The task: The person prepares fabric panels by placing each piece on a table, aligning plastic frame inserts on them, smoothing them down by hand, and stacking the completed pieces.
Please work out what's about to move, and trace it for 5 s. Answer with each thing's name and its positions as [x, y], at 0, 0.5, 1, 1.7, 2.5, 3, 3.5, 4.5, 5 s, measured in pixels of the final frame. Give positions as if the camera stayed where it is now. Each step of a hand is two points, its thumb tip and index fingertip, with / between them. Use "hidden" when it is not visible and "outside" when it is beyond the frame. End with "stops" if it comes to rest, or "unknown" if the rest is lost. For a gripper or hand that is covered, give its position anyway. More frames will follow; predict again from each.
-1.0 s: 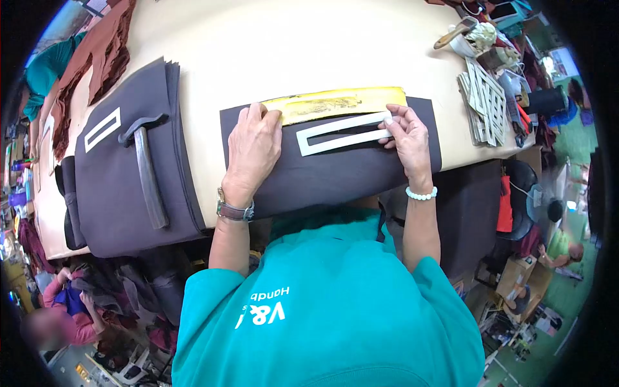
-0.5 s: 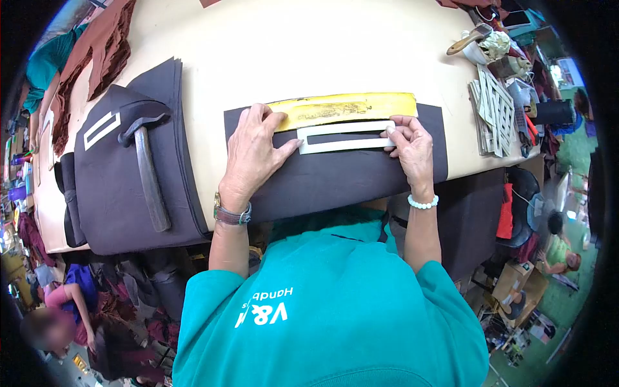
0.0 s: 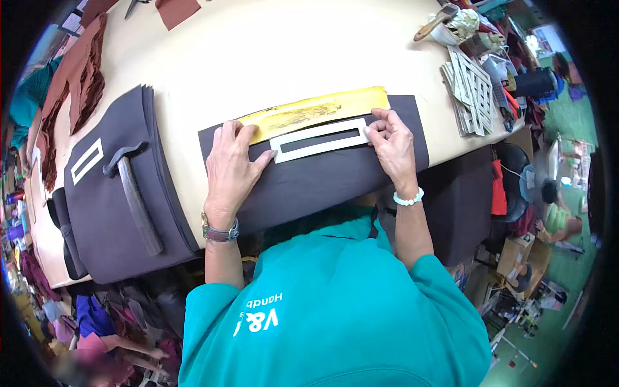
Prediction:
white rectangular plastic frame insert: [320, 139] [318, 138] [313, 138] [317, 135] [305, 138] [331, 161] [41, 213] [86, 161] [87, 160]
yellow template strip: [313, 111] [312, 113] [315, 114] [315, 114] [310, 100] [364, 40] stops
dark gray fabric panel: [315, 174] [315, 174] [315, 174] [315, 174] [315, 174] [311, 182] [104, 253] [124, 206] [123, 199]
left hand: [268, 153]/[253, 131] [269, 154]/[254, 132] [274, 162]/[277, 148] [276, 179]/[283, 156] [245, 180]/[213, 160] [247, 188]/[242, 171] [31, 275]/[21, 267] [83, 165]/[73, 174] [94, 142]/[84, 150]
right hand: [368, 128]/[372, 114] [366, 126]/[375, 114] [350, 129]/[354, 129] [363, 140]/[366, 112] [321, 112]/[313, 93] [406, 150]/[420, 138] [124, 99]/[125, 100] [124, 105]/[128, 75] [146, 146]/[122, 118]

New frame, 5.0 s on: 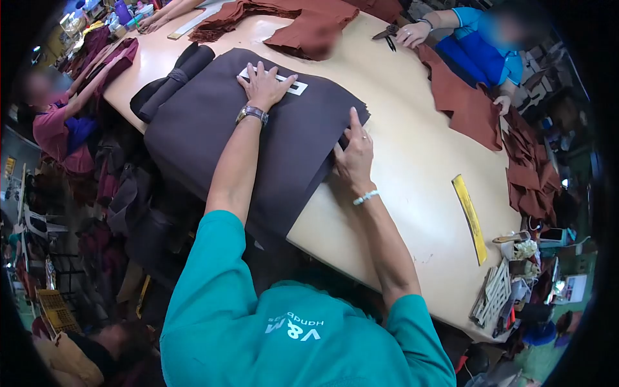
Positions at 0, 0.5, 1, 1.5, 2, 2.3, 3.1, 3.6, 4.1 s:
hammer: hidden [368, 191] [317, 162] [324, 174] stops
dark gray fabric panel: [453, 361] [453, 361] [453, 361] [453, 361] [453, 361] [483, 378] [455, 271] [409, 257] [406, 259]
left hand: [295, 80]/[274, 69] [294, 79]/[273, 67] [271, 83]/[282, 70] [285, 60]/[278, 41] [385, 258]/[400, 229] [386, 257]/[393, 231] [441, 308]/[449, 266] [364, 251]/[368, 221] [404, 288]/[419, 257]
right hand: [338, 142]/[355, 110] [405, 176]/[419, 158] [341, 160]/[358, 137] [471, 346]/[474, 350] [454, 337]/[453, 342] [457, 341]/[455, 342] [465, 273]/[463, 262] [417, 273]/[435, 258] [466, 245]/[480, 241]

